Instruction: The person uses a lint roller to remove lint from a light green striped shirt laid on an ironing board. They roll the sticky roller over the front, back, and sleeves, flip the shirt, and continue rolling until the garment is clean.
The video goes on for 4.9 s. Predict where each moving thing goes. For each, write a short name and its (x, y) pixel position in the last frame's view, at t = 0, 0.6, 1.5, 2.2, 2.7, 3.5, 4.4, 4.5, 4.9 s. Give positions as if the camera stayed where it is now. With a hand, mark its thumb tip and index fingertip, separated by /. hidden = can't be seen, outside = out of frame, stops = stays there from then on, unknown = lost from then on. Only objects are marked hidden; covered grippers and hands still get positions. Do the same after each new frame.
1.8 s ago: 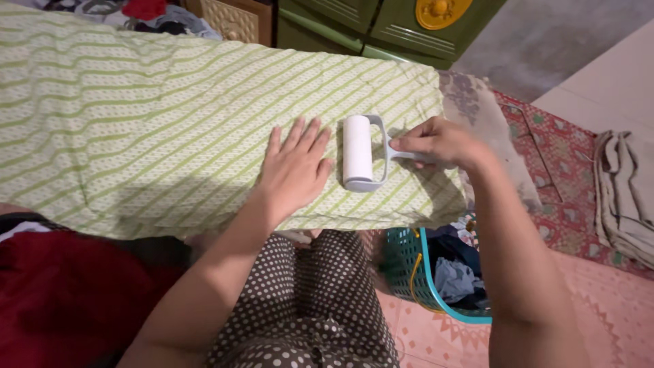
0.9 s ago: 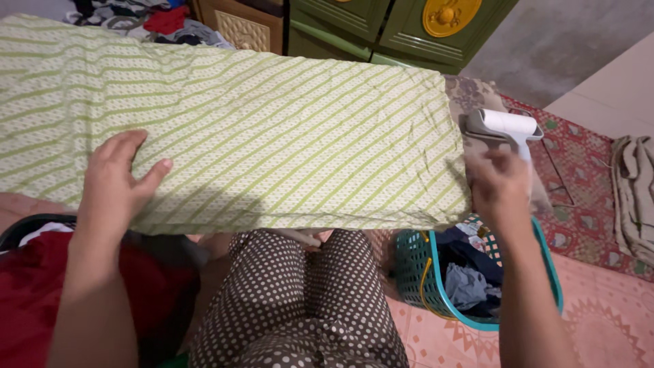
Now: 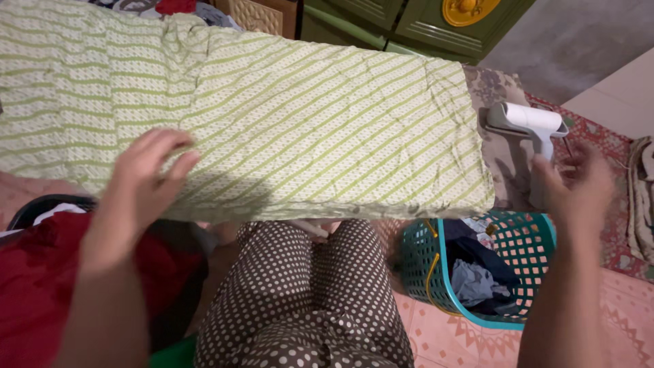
white lint roller with gray handle: (534, 130) (351, 143) (369, 141) (474, 127) (288, 83) (533, 134) (536, 135) (536, 135) (469, 141)
light green striped shirt: (243, 125) (243, 125) (243, 125) (243, 125) (243, 125) (243, 125) (249, 141) (241, 136) (241, 136)
left hand: (195, 158)/(195, 143) (207, 129)/(210, 105) (207, 130)/(203, 104) (222, 118)/(222, 90) (217, 118)/(208, 87) (189, 150)/(182, 139) (186, 181)/(181, 172) (207, 160)/(204, 144) (209, 117)/(207, 93)
right hand: (540, 164)/(562, 153) (382, 143)/(378, 145) (405, 134)/(409, 139) (511, 124)/(505, 132) (315, 73)/(318, 87) (547, 149)/(555, 147) (512, 204)/(514, 188) (530, 167)/(558, 149) (498, 143)/(489, 144)

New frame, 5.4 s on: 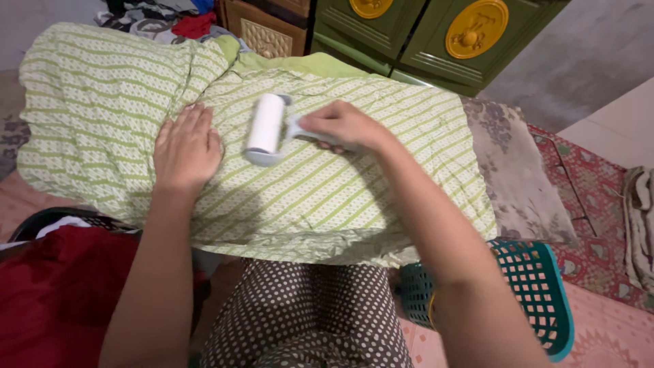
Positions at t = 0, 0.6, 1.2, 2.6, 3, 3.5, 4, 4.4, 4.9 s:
white lint roller with gray handle: (283, 129) (490, 138) (339, 84) (363, 134) (351, 137) (540, 147) stops
light green striped shirt: (261, 162) (261, 162) (261, 162) (261, 162) (261, 162) (261, 162) (291, 158) (323, 143) (322, 168)
left hand: (211, 131)/(206, 108) (263, 102)/(266, 85) (248, 88)/(249, 66) (243, 87)/(245, 75) (242, 88)/(244, 77) (187, 83)/(128, 37) (135, 73)/(113, 55) outside (237, 150)/(218, 136)
right hand: (308, 125)/(310, 141) (518, 138)/(517, 145) (355, 81)/(361, 95) (378, 128)/(384, 136) (367, 128)/(371, 138) (522, 138)/(540, 133) (365, 87)/(369, 82) (487, 127)/(479, 130) (405, 133)/(423, 127)

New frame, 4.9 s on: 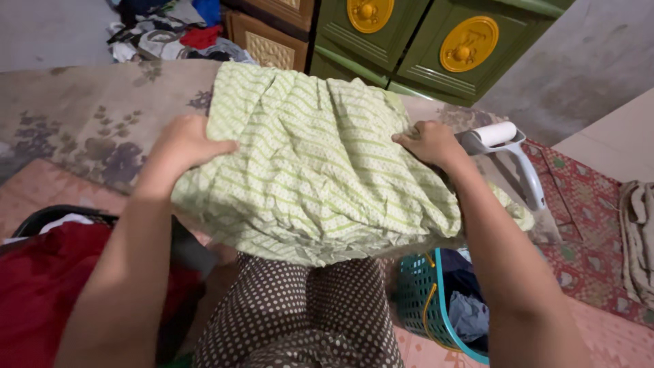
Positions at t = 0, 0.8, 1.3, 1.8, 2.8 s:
light green striped shirt: (317, 169) (297, 179) (308, 178) (317, 154) (308, 173)
left hand: (236, 148)/(219, 136) (174, 94)/(192, 106) (231, 68)/(241, 73) outside (170, 156)/(164, 151)
right hand: (396, 137)/(415, 132) (428, 147)/(429, 141) (418, 89)/(420, 90) (527, 42)/(532, 44) (460, 168)/(470, 171)

